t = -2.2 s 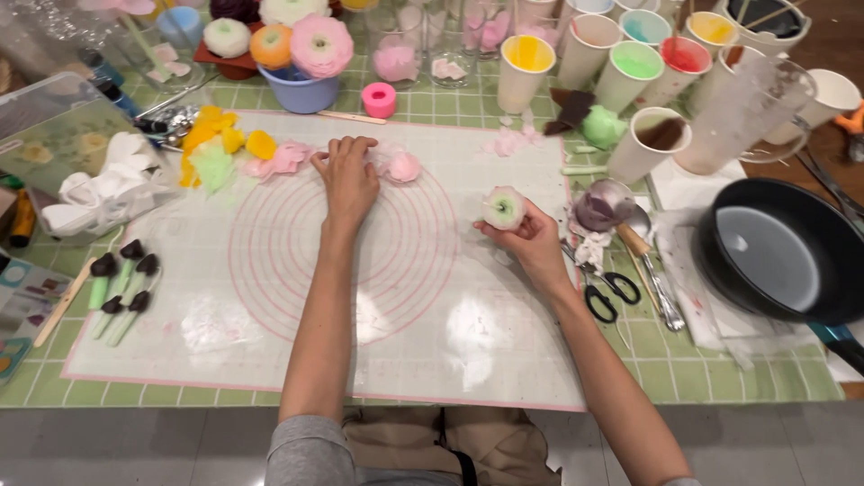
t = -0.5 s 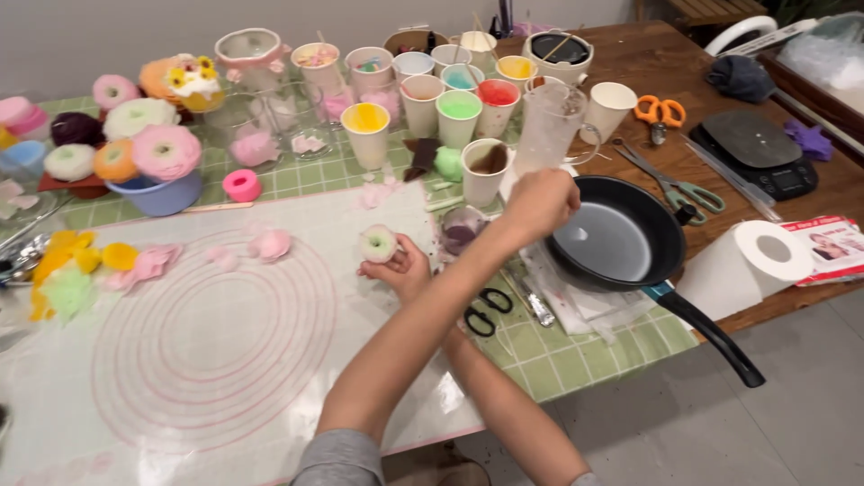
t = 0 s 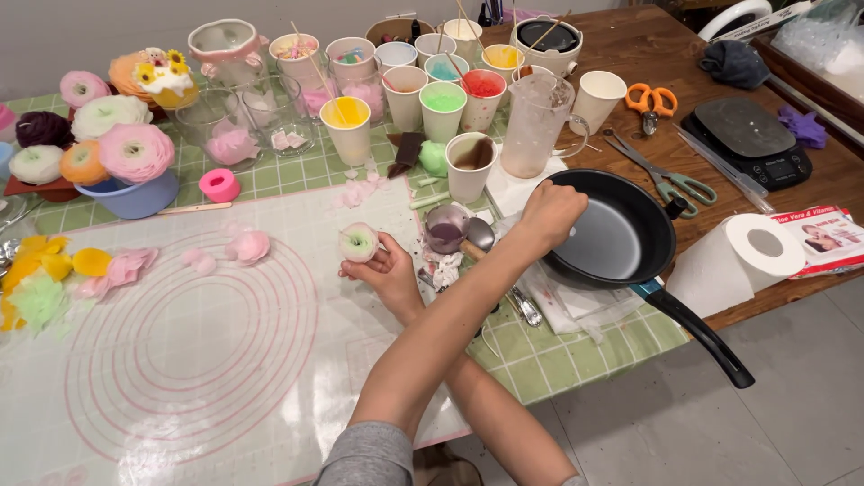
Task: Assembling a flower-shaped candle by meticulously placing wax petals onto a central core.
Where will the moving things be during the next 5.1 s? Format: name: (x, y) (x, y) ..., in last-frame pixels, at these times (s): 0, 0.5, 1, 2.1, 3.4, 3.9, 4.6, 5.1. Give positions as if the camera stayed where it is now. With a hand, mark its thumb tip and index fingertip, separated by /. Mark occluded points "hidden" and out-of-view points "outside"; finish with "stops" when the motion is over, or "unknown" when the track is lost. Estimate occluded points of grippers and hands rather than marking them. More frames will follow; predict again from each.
pale green and pink wax flower: (358, 243) (359, 242) (360, 254) (352, 263) (368, 248) stops
thin pink wax petal: hidden (559, 189) (313, 200) (333, 251) hidden hidden hidden hidden
left hand: (564, 225)/(569, 215) (550, 189)/(555, 177) (310, 205)/(312, 194) (330, 244)/(334, 236) (323, 248)/(340, 231) (324, 249)/(343, 235) (313, 241)/(342, 228) (319, 246)/(351, 230)
right hand: (349, 265)/(356, 241) (347, 268)/(360, 239) (347, 280)/(356, 240) (339, 289)/(343, 248) (349, 270)/(360, 237) (350, 268)/(360, 239) (345, 273)/(362, 221) (348, 267)/(359, 235)

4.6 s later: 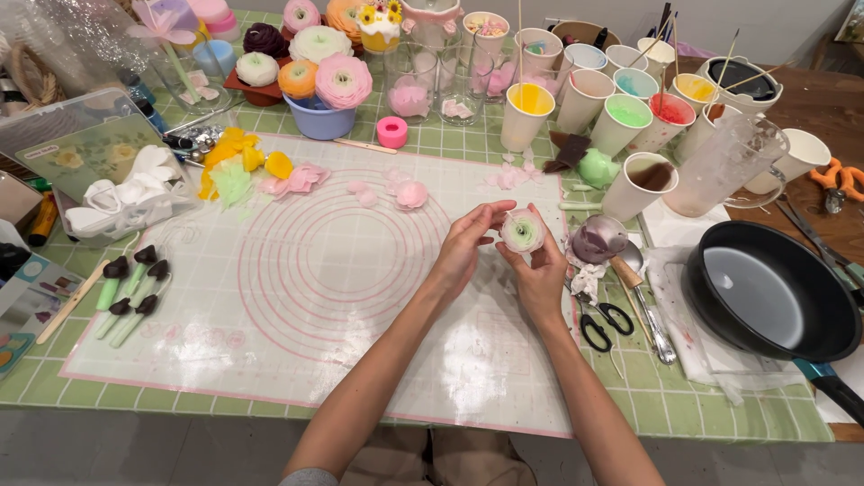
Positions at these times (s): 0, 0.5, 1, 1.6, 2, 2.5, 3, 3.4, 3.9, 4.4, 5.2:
thin pink wax petal: (396, 177) (396, 177) (396, 177) (507, 189) (590, 199) (707, 212) (646, 197) (597, 184) (535, 169) (520, 213) (515, 216)
left hand: (487, 208)/(513, 205) (493, 215)/(519, 210) (483, 210)/(491, 199) (381, 175)/(385, 168) (401, 146)/(400, 139) (702, 204)/(709, 194) (729, 277)/(735, 268) (732, 243)/(739, 239) (524, 160)/(524, 153) (511, 209)/(518, 200) (510, 213)/(514, 208)
right hand: (499, 247)/(529, 206) (504, 243)/(525, 217) (506, 239)/(526, 218) (504, 245)/(513, 220) (504, 245)/(512, 218) (495, 247)/(522, 219) (499, 245)/(518, 217) (495, 244)/(517, 219) (506, 248)/(533, 218) (498, 251)/(523, 209) (494, 253)/(508, 222)

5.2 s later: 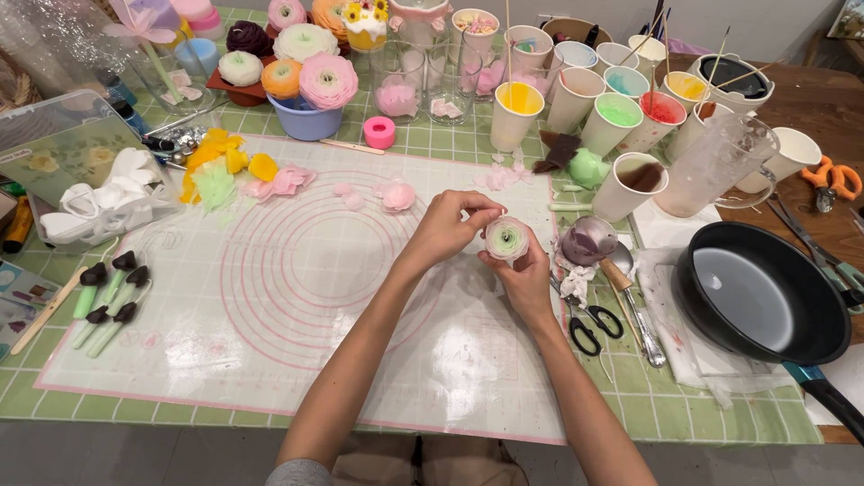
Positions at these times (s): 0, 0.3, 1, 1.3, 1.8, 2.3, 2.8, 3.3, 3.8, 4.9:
pale green and pink wax flower: (506, 239) (504, 239) (507, 237) (520, 233) (522, 233) (524, 232) (532, 224) (528, 221) (509, 232) (512, 229)
thin pink wax petal: hidden hidden hidden hidden hidden hidden hidden (392, 190) (575, 178) (726, 283)
left hand: (496, 215)/(499, 210) (491, 217)/(497, 215) (488, 217)/(502, 218) (481, 205)/(497, 193) (485, 208)/(502, 198) (489, 211)/(502, 196) (423, 186)/(427, 181) (387, 189)/(385, 186) (572, 175)/(574, 166) (729, 268)/(727, 251)
right hand: (480, 255)/(494, 223) (479, 256)/(492, 225) (482, 253)/(505, 218) (493, 246)/(514, 217) (493, 246)/(519, 217) (495, 243)/(526, 216) (508, 233)/(517, 218) (511, 237)/(512, 221) (485, 247)/(505, 223) (490, 247)/(506, 220)

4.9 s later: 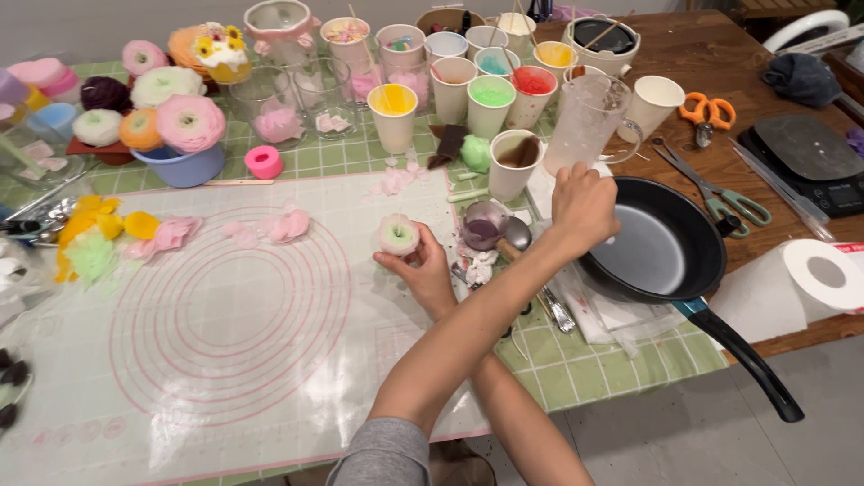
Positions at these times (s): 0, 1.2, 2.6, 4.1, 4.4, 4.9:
thin pink wax petal: (609, 238) (382, 225) (383, 232) stops
left hand: (607, 223)/(603, 207) (371, 229)/(373, 224) (372, 232)/(384, 228) stops
right hand: (378, 258)/(392, 227) (381, 260)/(399, 211) (378, 266)/(387, 237) (376, 269)/(394, 223) (376, 270)/(391, 229) (379, 270)/(392, 235)

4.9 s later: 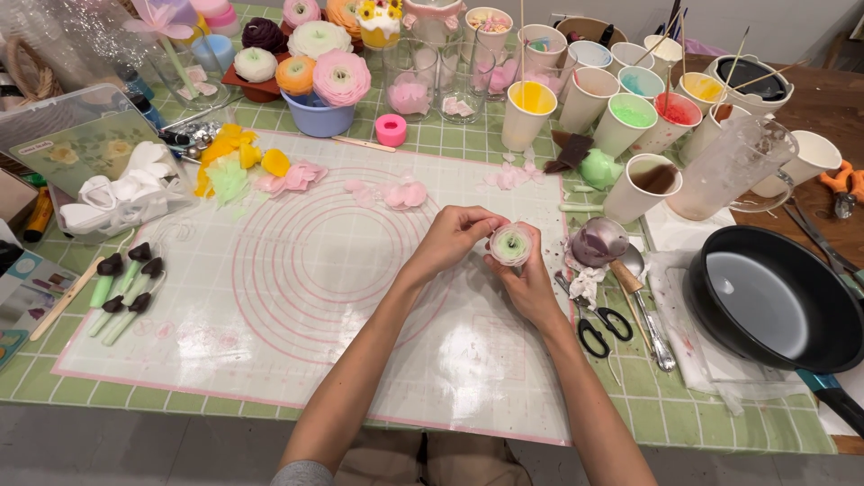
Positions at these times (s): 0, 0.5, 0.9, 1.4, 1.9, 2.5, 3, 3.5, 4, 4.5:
pale green and pink wax flower: (510, 244) (524, 238) (528, 237) (512, 237) (516, 230) (521, 237) (518, 235) (517, 230) stops
thin pink wax petal: hidden hidden hidden hidden hidden hidden (401, 180) (685, 179) hidden hidden
left hand: (493, 224)/(503, 226) (495, 227)/(507, 207) (519, 272)/(524, 211) (500, 265)/(514, 212) (371, 180)/(368, 177) (402, 192)/(397, 187) (398, 177)/(393, 172) (672, 178)/(702, 162) (743, 268)/(750, 268) (747, 288)/(758, 290)
right hand: (486, 258)/(506, 227) (497, 247)/(517, 223) (507, 249)/(528, 223) (495, 254)/(509, 227) (493, 249)/(508, 221) (497, 247)/(515, 216) (499, 247)/(515, 215) (499, 249)/(515, 226) stops

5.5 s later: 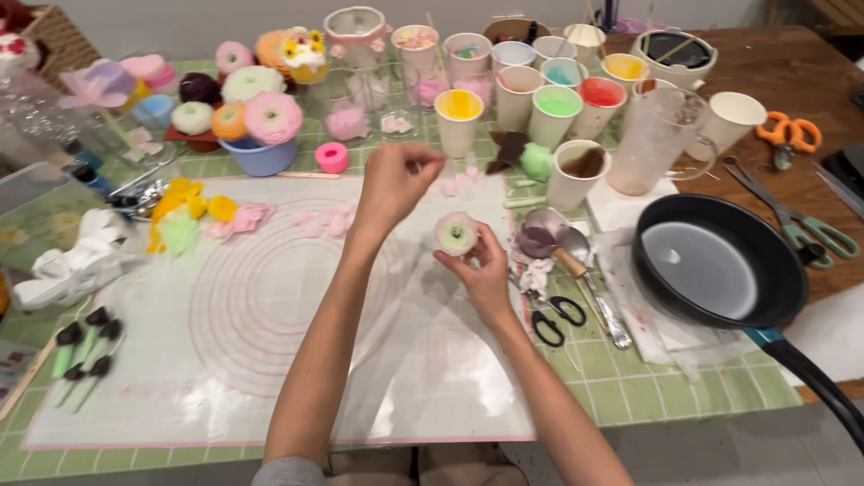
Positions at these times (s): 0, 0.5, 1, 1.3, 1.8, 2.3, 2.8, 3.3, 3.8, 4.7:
pale green and pink wax flower: (456, 234) (448, 243) (444, 246) (444, 247) (443, 248) (447, 243) (454, 239) (460, 230) (464, 231) (459, 236)
thin pink wax petal: (441, 166) (434, 224) (428, 229) (426, 232) (425, 234) hidden hidden hidden hidden hidden
left hand: (441, 163)/(441, 155) (424, 218)/(429, 211) (422, 228)/(427, 220) (421, 229)/(427, 224) (420, 230)/(426, 224) (412, 224)/(421, 207) (417, 225)/(427, 208) (420, 223)/(431, 206) (417, 220)/(435, 205) (395, 211)/(431, 203)
right hand: (436, 257)/(454, 227) (428, 265)/(450, 219) (424, 271)/(438, 223) (423, 273)/(435, 232) (423, 270)/(436, 235) (425, 266)/(442, 228) (431, 257)/(450, 227) (440, 250)/(455, 222) (445, 247)/(458, 217) (439, 256)/(457, 215)

